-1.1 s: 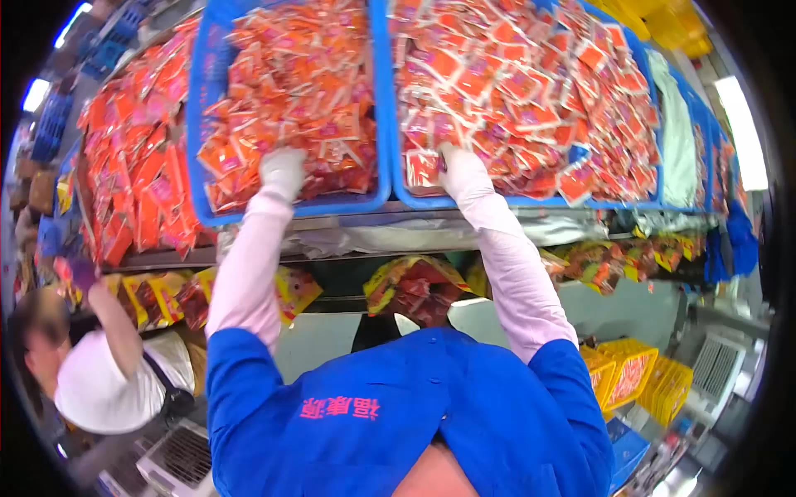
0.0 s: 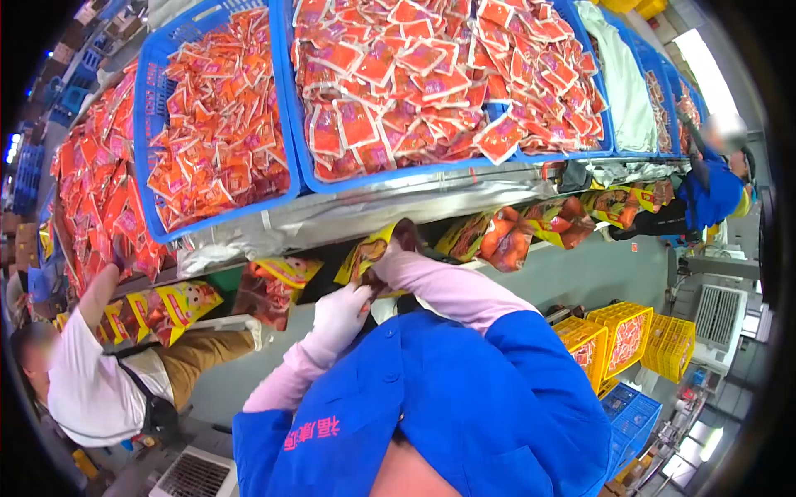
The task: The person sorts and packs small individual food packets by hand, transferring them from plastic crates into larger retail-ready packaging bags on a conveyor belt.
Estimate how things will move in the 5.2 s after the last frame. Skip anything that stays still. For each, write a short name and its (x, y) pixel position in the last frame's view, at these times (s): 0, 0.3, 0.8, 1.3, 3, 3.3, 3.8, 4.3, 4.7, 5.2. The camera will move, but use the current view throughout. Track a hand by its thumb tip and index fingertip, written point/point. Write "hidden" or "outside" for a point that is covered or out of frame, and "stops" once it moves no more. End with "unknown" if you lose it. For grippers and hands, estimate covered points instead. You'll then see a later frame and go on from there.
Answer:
red packet with white edges: (499, 138) (499, 138) (524, 136) hidden hidden hidden hidden hidden hidden hidden
orange-red snack packet: hidden hidden hidden hidden (343, 277) (320, 248) (501, 267) hidden hidden hidden
red packet with white edges: (356, 123) (356, 123) (356, 123) (356, 123) (356, 123) (359, 145) (535, 232) hidden hidden hidden
red packet with white edges: hidden hidden hidden hidden hidden hidden hidden hidden (354, 116) (489, 165)
yellow and red retail bag: (373, 257) (183, 307) (183, 307) (183, 307) (183, 307) (183, 307) (183, 307) (183, 307) hidden hidden
yellow and red retail bag: (488, 239) (488, 239) (460, 257) (409, 247) (259, 290) (259, 290) (259, 290) (259, 290) hidden hidden
yellow and red retail bag: hidden hidden hidden hidden (488, 238) (488, 238) (488, 238) (424, 241) (348, 273) (348, 273)
left hand: (366, 304)/(366, 298) (306, 311)/(308, 298) (449, 281)/(461, 252) (383, 294)/(382, 295) (329, 270)/(340, 245) (301, 244)/(309, 211) (480, 280)/(502, 268) (412, 287)/(411, 287) (254, 171)/(235, 152) (385, 197)/(387, 179)
right hand: (368, 266)/(372, 258) (425, 167)/(423, 161) (509, 143)/(508, 133) (370, 258)/(375, 253) (358, 264)/(361, 259) (363, 161)/(369, 145) (524, 251)/(515, 233) (412, 256)/(415, 255) (351, 147)/(349, 122) (498, 183)/(497, 171)

